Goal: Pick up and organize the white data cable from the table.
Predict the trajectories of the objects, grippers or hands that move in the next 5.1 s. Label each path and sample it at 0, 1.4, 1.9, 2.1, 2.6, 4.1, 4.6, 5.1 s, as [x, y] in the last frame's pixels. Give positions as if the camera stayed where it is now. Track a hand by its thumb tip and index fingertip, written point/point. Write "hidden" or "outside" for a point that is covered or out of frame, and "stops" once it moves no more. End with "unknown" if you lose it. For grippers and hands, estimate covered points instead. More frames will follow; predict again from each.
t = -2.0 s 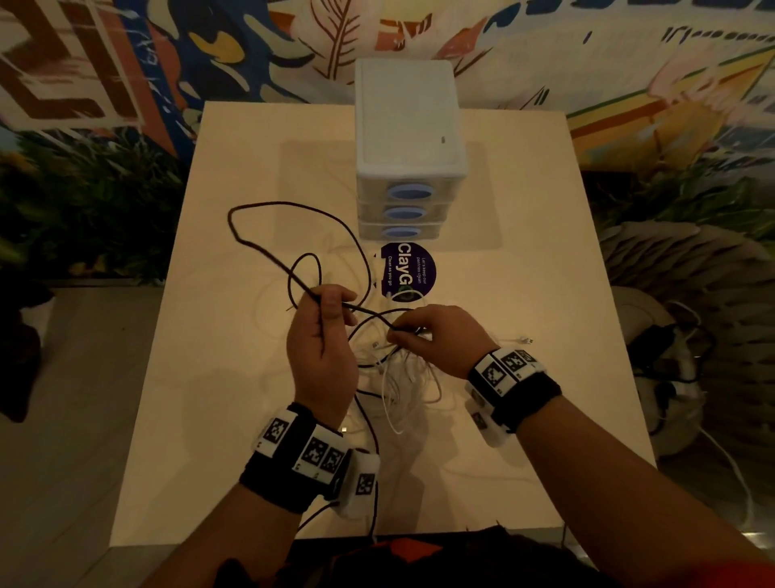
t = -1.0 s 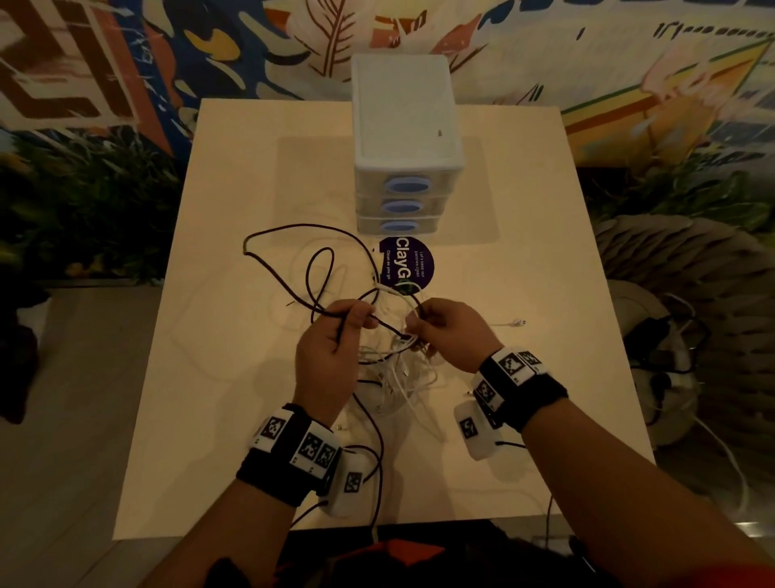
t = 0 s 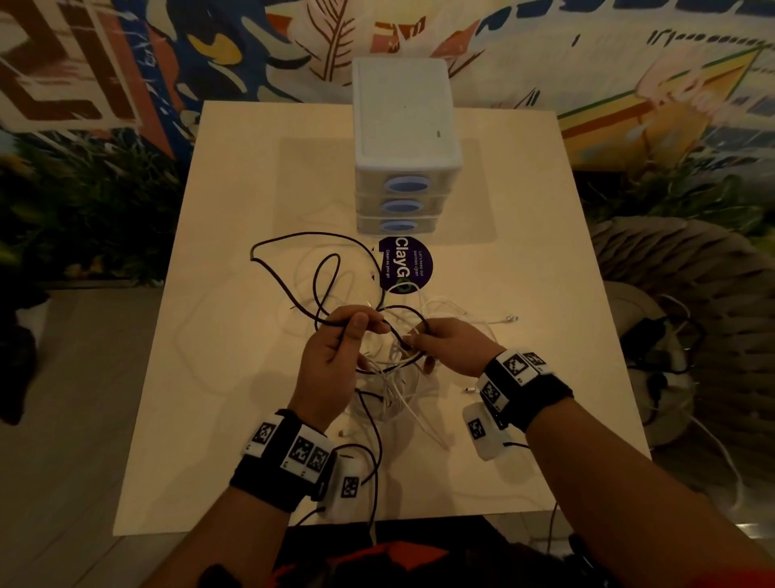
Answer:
black data cable: [332, 301] [325, 314] [335, 296] [379, 275] [385, 274] [379, 300] [383, 307] [390, 296]
tangled white data cables: [397, 361] [396, 363] [401, 364] [401, 364] [401, 364] [398, 372] [400, 375] [416, 377]
left hand: [357, 315]/[376, 315] [307, 310]/[339, 343] [364, 324]/[372, 317] [341, 335]/[345, 336] [335, 331]/[330, 342] [324, 307]/[322, 313] [317, 306]/[302, 308] [409, 335]/[393, 328]
right hand: [405, 336]/[409, 349] [402, 313]/[402, 300] [415, 294]/[411, 314] [520, 237]/[499, 252] [552, 305]/[536, 313] [410, 350]/[405, 334] [419, 344]/[415, 325] [401, 340]/[391, 327]

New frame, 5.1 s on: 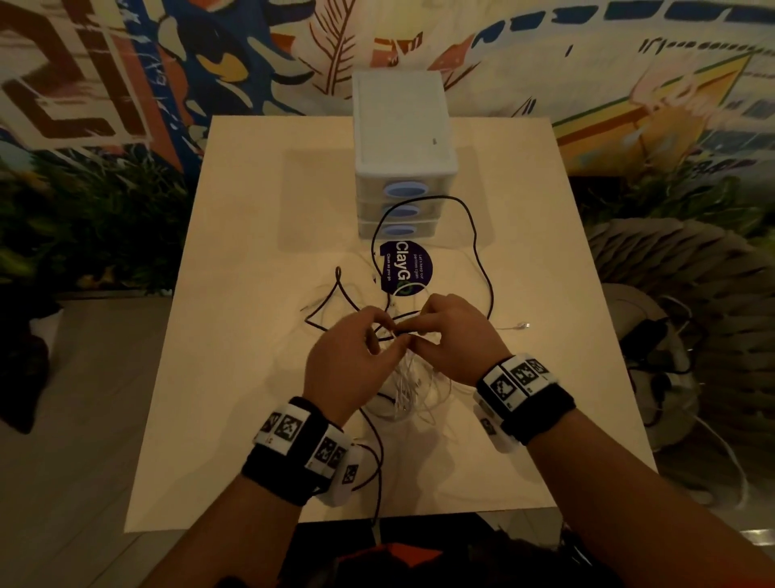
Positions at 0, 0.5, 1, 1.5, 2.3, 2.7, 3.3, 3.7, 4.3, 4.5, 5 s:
black data cable: [390, 296] [398, 300] [397, 295] [408, 303] [430, 279] [427, 293] [433, 281] [373, 283] [354, 279] [350, 282] [355, 293]
tangled white data cables: [409, 376] [409, 376] [409, 376] [409, 376] [409, 376] [409, 376] [409, 376] [409, 376] [409, 376] [413, 368] [410, 360]
left hand: [408, 332]/[393, 326] [369, 340]/[371, 333] [389, 326]/[382, 324] [370, 325]/[368, 320] [335, 300]/[341, 294] [302, 285]/[313, 280] [366, 302]/[363, 297] [429, 314]/[411, 309] [388, 284]/[392, 276] [382, 285]/[386, 276] [387, 321]/[378, 310]
right hand: [401, 338]/[391, 326] [442, 307]/[438, 300] [391, 328]/[384, 318] [469, 304]/[450, 300] [488, 276]/[505, 265] [512, 296]/[529, 345] [498, 237]/[495, 251] [406, 267]/[410, 280] [397, 311]/[403, 279] [392, 310]/[415, 292] [412, 276]/[412, 278]

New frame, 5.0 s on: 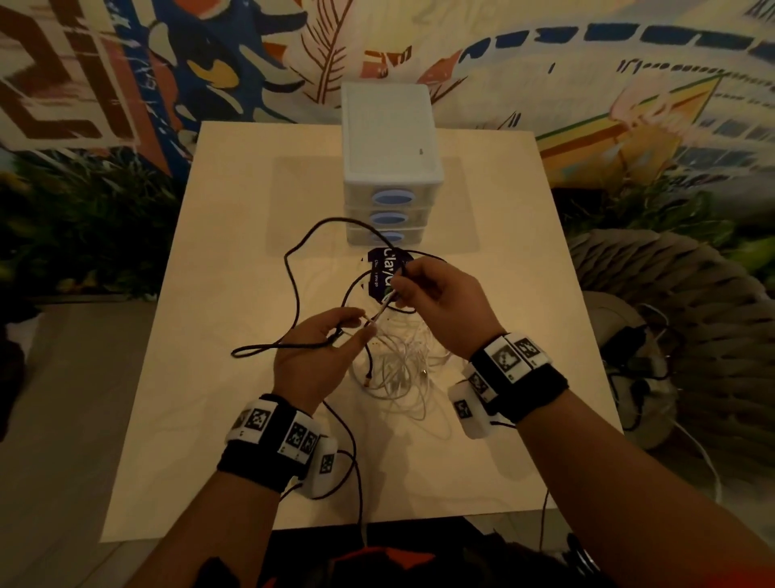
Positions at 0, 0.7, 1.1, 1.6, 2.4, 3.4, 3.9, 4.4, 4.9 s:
black data cable: [341, 297] [350, 297] [358, 280] [365, 280] [343, 299] [385, 252] [369, 268] [377, 312] [279, 360]
left hand: [373, 325]/[365, 315] [385, 340]/[370, 329] [346, 332]/[343, 332] [335, 312]/[328, 327] [297, 243]/[326, 287] [369, 239]/[374, 282] [364, 218]/[382, 268] [414, 263]/[445, 283] [296, 251]/[339, 312]
right hand: [398, 281]/[397, 284] [429, 261]/[422, 266] [442, 255]/[433, 254] [479, 257]/[460, 251] [441, 330]/[438, 342] [570, 280]/[582, 282] [540, 247]/[577, 238] [419, 299]/[455, 259] [307, 365]/[320, 351]

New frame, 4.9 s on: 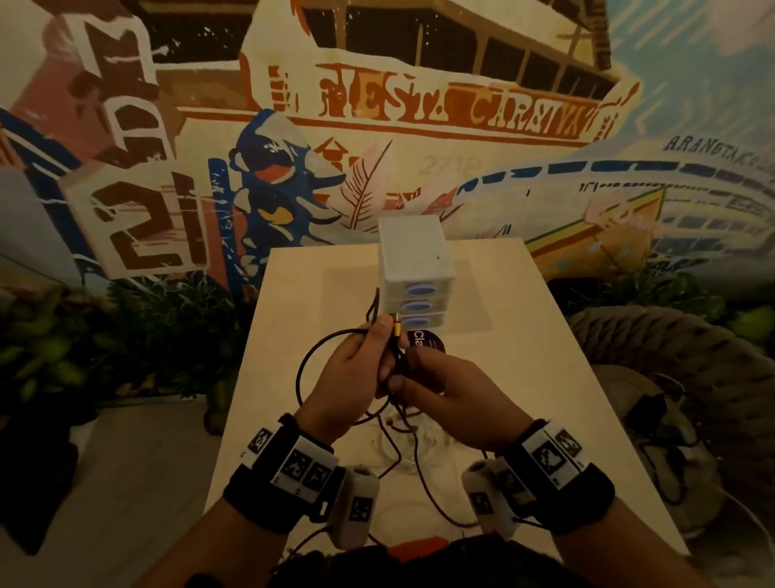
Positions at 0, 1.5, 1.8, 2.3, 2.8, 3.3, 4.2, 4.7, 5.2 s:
black data cable: [373, 378] [450, 404] [444, 401] [428, 439] [417, 460] [465, 472] [473, 480] [451, 480] [417, 484]
left hand: [384, 311]/[408, 346] [389, 359]/[417, 365] [357, 348]/[372, 349] [379, 364]/[408, 377] [396, 373]/[434, 384] [386, 350]/[415, 366] [380, 355]/[399, 364] [380, 379]/[395, 390] [409, 407]/[428, 425]
right hand: [392, 378]/[394, 377] [533, 365]/[519, 372] [552, 451]/[550, 471] [534, 451]/[547, 420] [440, 363]/[452, 389] [584, 349]/[564, 370] [645, 492]/[652, 521] outside [434, 519]/[449, 484]

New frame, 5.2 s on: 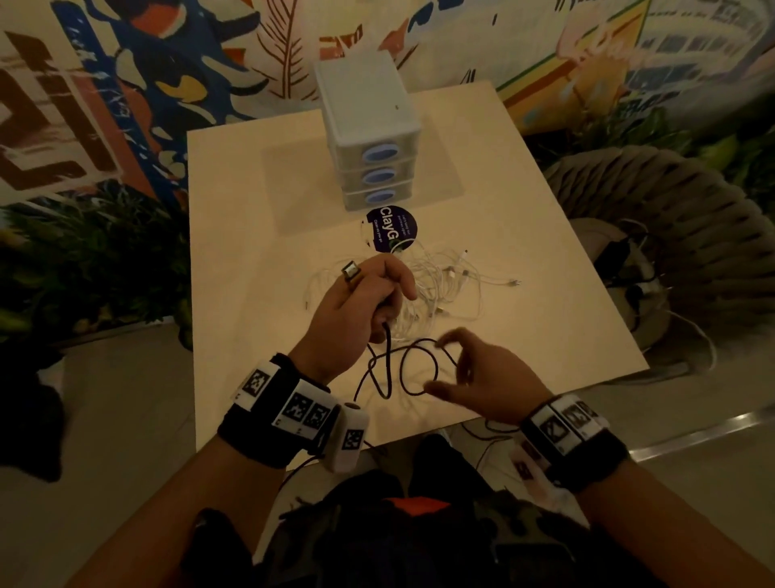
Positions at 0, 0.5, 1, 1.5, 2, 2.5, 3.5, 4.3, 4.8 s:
black data cable: [406, 358] [398, 341] [400, 354] [424, 351] [425, 333] [435, 359] [429, 347] [443, 334] [402, 317]
left hand: [386, 280]/[410, 295] [367, 248]/[390, 255] [355, 255]/[377, 262] [388, 229]/[414, 226] [388, 229]/[411, 230] [424, 264]/[448, 239] [397, 211]/[408, 170] [385, 204]/[409, 248] [257, 163]/[291, 201]
right hand: [426, 385]/[437, 352] [428, 364]/[447, 340] [462, 429]/[487, 457] [430, 344]/[420, 292] [413, 357]/[423, 394] [434, 259]/[413, 189] [401, 289]/[375, 262] [400, 273]/[419, 307] [481, 374]/[518, 385]

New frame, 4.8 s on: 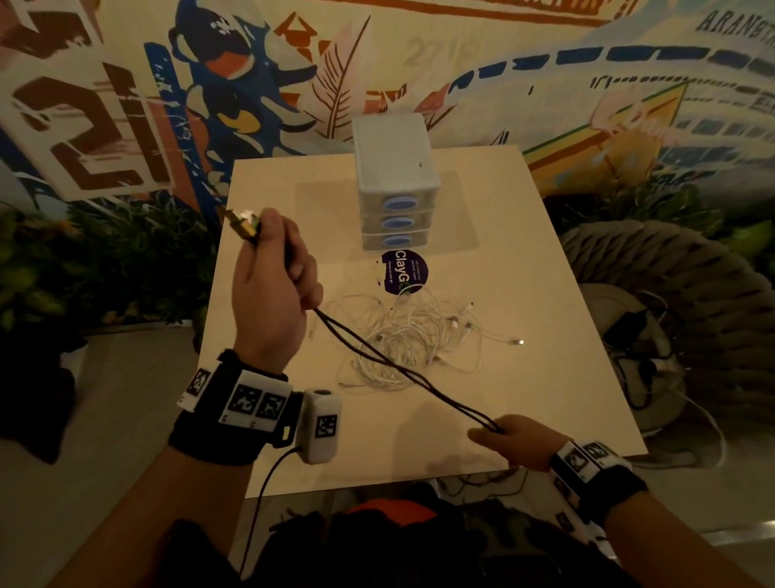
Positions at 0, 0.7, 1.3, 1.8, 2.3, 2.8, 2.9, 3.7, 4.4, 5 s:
black data cable: [390, 364] [414, 378] [437, 390] [377, 364] [396, 355] [421, 390] [424, 388] [370, 382] [368, 380] [401, 393]
tangled white data cables: [407, 337] [407, 337] [407, 337] [407, 337] [407, 337] [407, 337] [407, 337] [392, 339] [396, 317] [416, 311]
left hand: [275, 213]/[298, 250] [388, 250]/[398, 303] [416, 310]/[418, 309] [347, 236]/[368, 256] [378, 245]/[398, 265] [353, 256]/[373, 277] [359, 257]/[377, 277] [325, 302]/[343, 320] [333, 299]/[349, 314] [414, 315]/[403, 302]
right hand: [466, 431]/[502, 449] [516, 460]/[517, 438] [404, 299]/[361, 280] [405, 396]/[417, 413] [386, 383]/[397, 405] [489, 473]/[509, 494] [489, 481]/[505, 492] [404, 294]/[394, 288] [408, 269]/[407, 271] [417, 267]/[414, 271]

